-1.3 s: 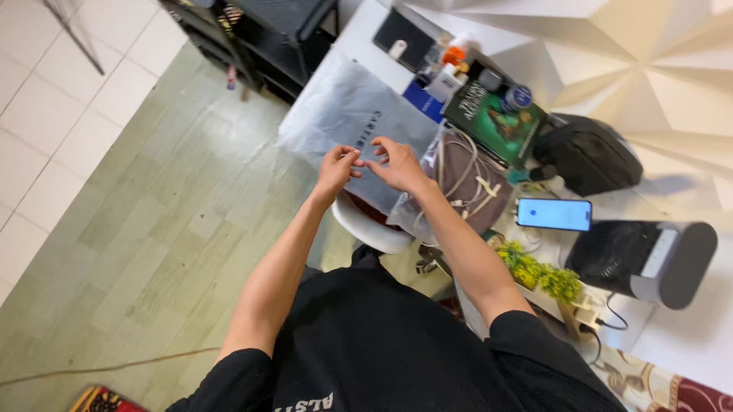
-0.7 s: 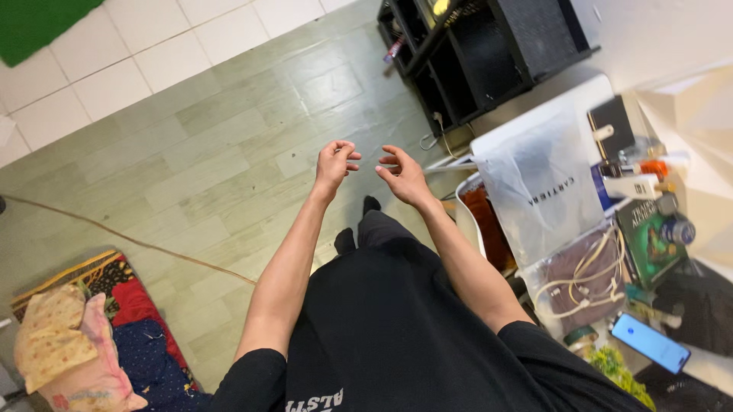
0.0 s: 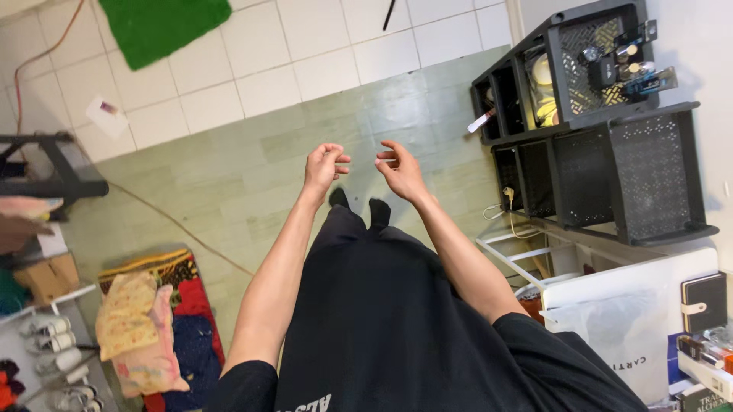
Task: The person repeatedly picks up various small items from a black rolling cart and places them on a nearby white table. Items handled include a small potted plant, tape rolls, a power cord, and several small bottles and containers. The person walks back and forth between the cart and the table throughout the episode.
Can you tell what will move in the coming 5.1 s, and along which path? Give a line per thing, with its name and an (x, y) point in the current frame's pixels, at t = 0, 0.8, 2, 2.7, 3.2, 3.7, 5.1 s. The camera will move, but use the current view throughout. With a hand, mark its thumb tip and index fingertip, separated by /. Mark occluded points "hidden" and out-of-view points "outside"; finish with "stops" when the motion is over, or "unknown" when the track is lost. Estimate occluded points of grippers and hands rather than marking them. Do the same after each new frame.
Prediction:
small black carton box: (637, 34) hidden outside outside (569, 65) (388, 227) outside
left hand: (338, 148)/(341, 152) (509, 34)/(506, 42) outside outside (554, 77)/(537, 82) (387, 224)/(386, 211) outside
right hand: (379, 162)/(384, 142) (485, 56)/(506, 53) (640, 37)/(640, 33) outside (541, 75)/(552, 90) (393, 211)/(388, 237) outside

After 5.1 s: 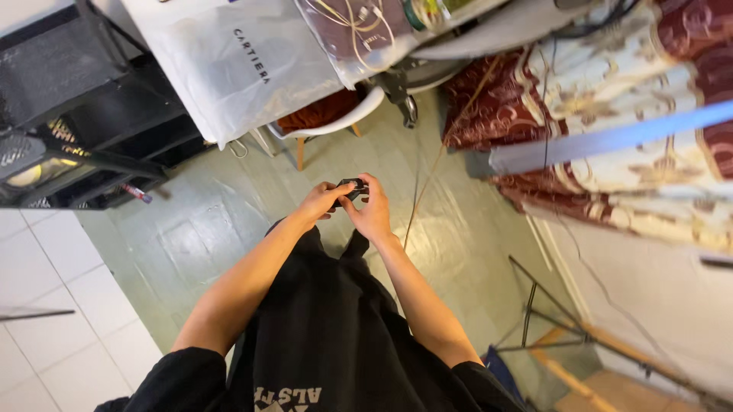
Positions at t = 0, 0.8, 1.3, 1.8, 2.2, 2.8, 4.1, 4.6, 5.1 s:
small black carton box: (352, 189) outside outside outside stops
left hand: (350, 186)/(339, 194) (221, 11)/(230, 19) (197, 8)/(204, 16) (200, 19)/(210, 25) (214, 10)/(223, 15) (239, 79)/(245, 82) (243, 407)/(247, 396) outside outside
right hand: (340, 197)/(358, 174) outside outside outside outside (264, 65)/(257, 34) (222, 369)/(201, 360) outside outside

